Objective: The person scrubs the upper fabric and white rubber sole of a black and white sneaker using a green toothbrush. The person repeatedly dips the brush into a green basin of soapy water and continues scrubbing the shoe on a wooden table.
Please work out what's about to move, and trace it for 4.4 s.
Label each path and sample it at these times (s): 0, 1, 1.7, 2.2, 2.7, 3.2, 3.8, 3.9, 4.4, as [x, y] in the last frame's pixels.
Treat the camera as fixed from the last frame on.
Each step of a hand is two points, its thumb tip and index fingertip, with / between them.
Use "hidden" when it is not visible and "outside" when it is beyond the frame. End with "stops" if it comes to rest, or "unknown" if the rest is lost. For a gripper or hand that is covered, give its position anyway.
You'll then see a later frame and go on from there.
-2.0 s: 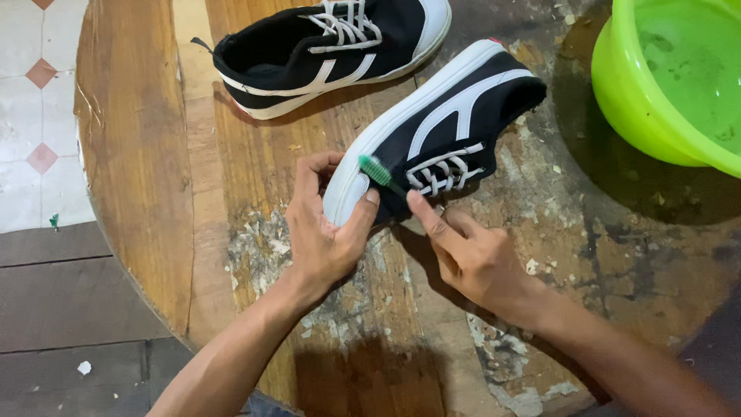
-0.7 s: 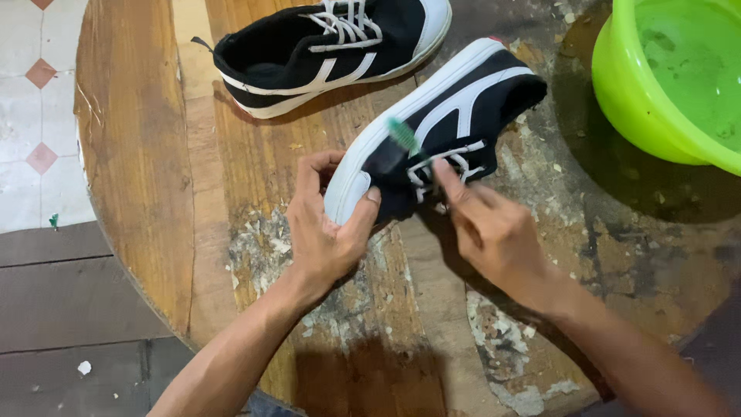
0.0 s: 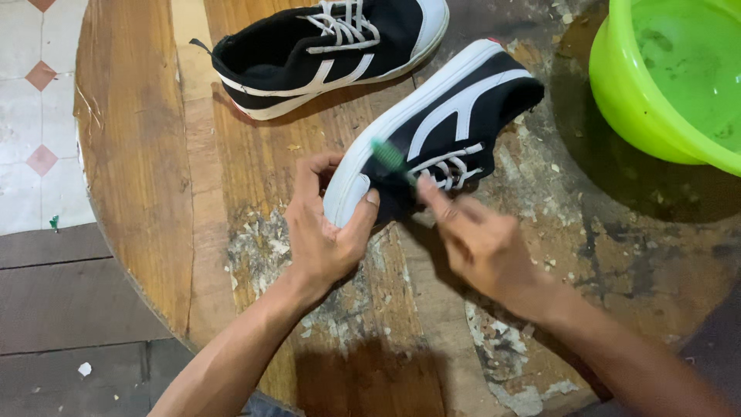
green toothbrush: [411, 177] [417, 180] [436, 158] [502, 105] [484, 124] [516, 103] [408, 189] [427, 163] [403, 189]
left hand: [370, 191]/[339, 156] [379, 200]/[346, 163] [381, 205]/[353, 168] [384, 206]/[355, 168] [382, 205]/[354, 168] stops
right hand: [443, 218]/[422, 188] [451, 211]/[428, 178] [475, 194]/[456, 158] [514, 166]/[504, 140] [519, 168]/[511, 122] [519, 158]/[516, 156] [454, 210]/[438, 184] [455, 209]/[438, 181] [437, 220]/[425, 195]

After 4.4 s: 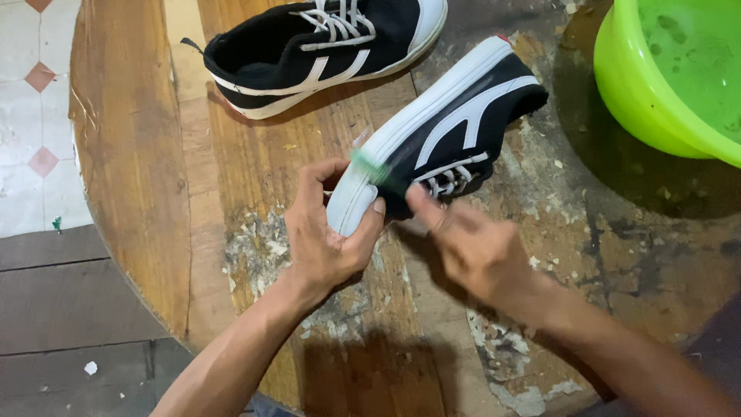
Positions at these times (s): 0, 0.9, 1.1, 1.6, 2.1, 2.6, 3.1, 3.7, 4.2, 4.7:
green toothbrush: [401, 189] [420, 156] [394, 193] [422, 164] [415, 165] [393, 195] [431, 156] [441, 153] [413, 179] [426, 163]
left hand: [372, 205]/[346, 168] [375, 206]/[346, 167] [375, 204]/[346, 166] [367, 198]/[338, 162] [363, 195]/[334, 161] stops
right hand: [436, 220]/[422, 194] [440, 210]/[432, 177] [435, 221]/[421, 191] [452, 204]/[432, 175] [448, 207]/[428, 176] [427, 220]/[417, 190] [454, 199]/[439, 167] [463, 196]/[444, 173] [449, 210]/[432, 179] [455, 205]/[441, 171]

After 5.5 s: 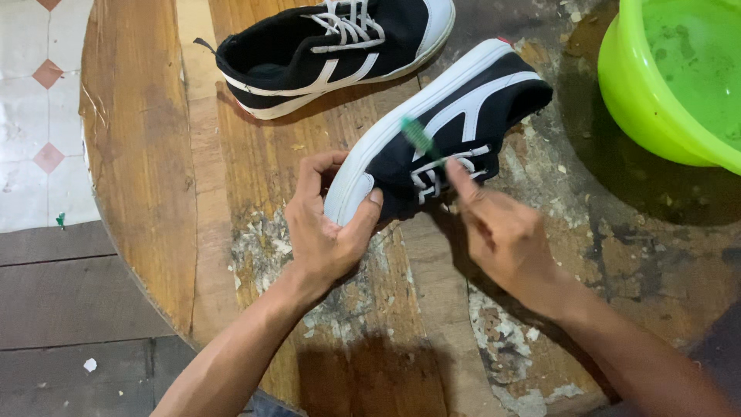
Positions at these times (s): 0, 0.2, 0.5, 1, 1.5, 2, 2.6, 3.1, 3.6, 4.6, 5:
green toothbrush: [439, 159] [419, 182] [419, 183] [443, 160] [433, 166] [420, 182] [422, 181] [444, 162] [427, 174] [448, 155] [444, 160]
right hand: [462, 208]/[453, 172] [449, 215]/[441, 182] [449, 217]/[441, 183] [454, 203]/[451, 169] [459, 207]/[449, 175] [443, 221]/[441, 182] [449, 213]/[441, 185] [460, 205]/[452, 166] [461, 207]/[443, 179] [473, 201]/[457, 168] [459, 205]/[455, 166]

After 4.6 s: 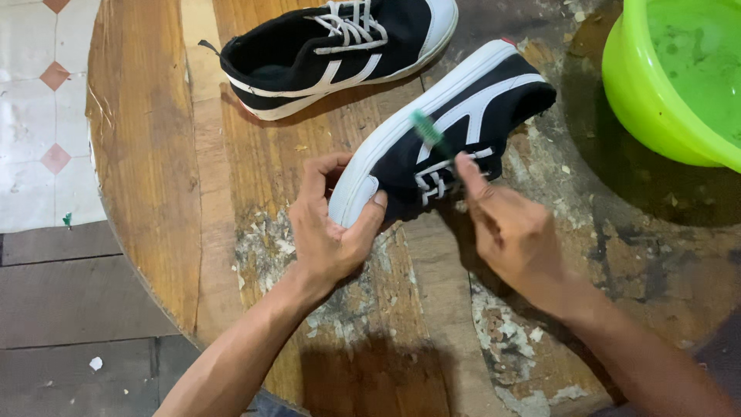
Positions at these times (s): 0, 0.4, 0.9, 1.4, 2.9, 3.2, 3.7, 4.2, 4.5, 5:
green toothbrush: [450, 156] [446, 161] [433, 171] [437, 168] [449, 159] [448, 159] [423, 182] [447, 162] [449, 159] [431, 173]
right hand: [476, 202]/[460, 169] [462, 206]/[457, 167] [466, 207]/[448, 175] [464, 204]/[453, 173] [472, 203]/[457, 170] [470, 204]/[456, 171] [452, 217]/[444, 192] [473, 203]/[456, 173] [471, 198]/[455, 167] [462, 209]/[447, 179]

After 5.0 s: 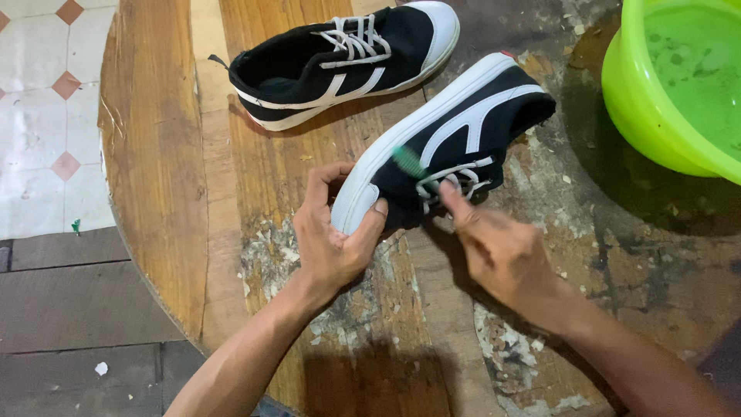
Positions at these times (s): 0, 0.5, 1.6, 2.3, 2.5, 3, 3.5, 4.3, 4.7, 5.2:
green toothbrush: [434, 183] [427, 189] [448, 169] [443, 172] [451, 168] [423, 196] [445, 173] [433, 182] [449, 170] [424, 190]
right hand: [465, 218]/[449, 189] [460, 220]/[440, 189] [463, 223]/[446, 185] [464, 220]/[451, 180] [469, 218]/[454, 179] [454, 233]/[438, 197] [463, 223]/[448, 184] [461, 223]/[443, 194] [465, 221]/[450, 182] [451, 230]/[435, 194]

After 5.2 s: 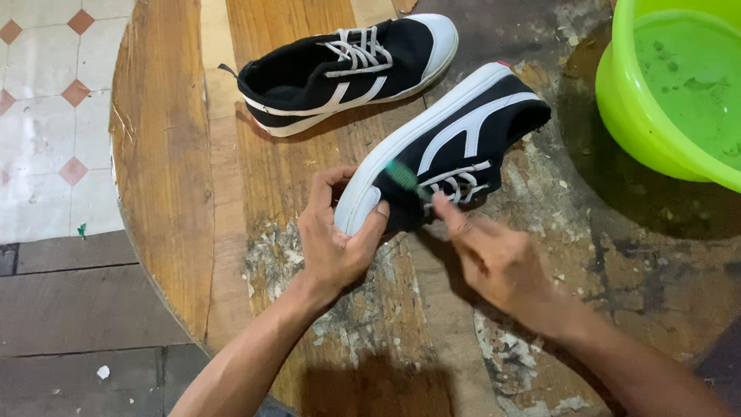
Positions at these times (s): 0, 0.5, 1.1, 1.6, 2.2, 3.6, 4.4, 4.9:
green toothbrush: [425, 195] [430, 191] [430, 191] [442, 177] [434, 187] [426, 180] [430, 176] [446, 162]
left hand: [382, 204]/[353, 169] [382, 204]/[353, 169] [381, 205]/[352, 172] [378, 202]/[352, 169] [375, 204]/[352, 170] [376, 199]/[350, 166] [379, 196]/[352, 159] [372, 184]/[349, 150]
right hand: [452, 233]/[436, 198] [455, 226]/[439, 194] [457, 227]/[439, 191] [460, 226]/[443, 190] [456, 225]/[437, 191] [452, 213]/[431, 180] [456, 213]/[431, 184] [460, 210]/[441, 172]

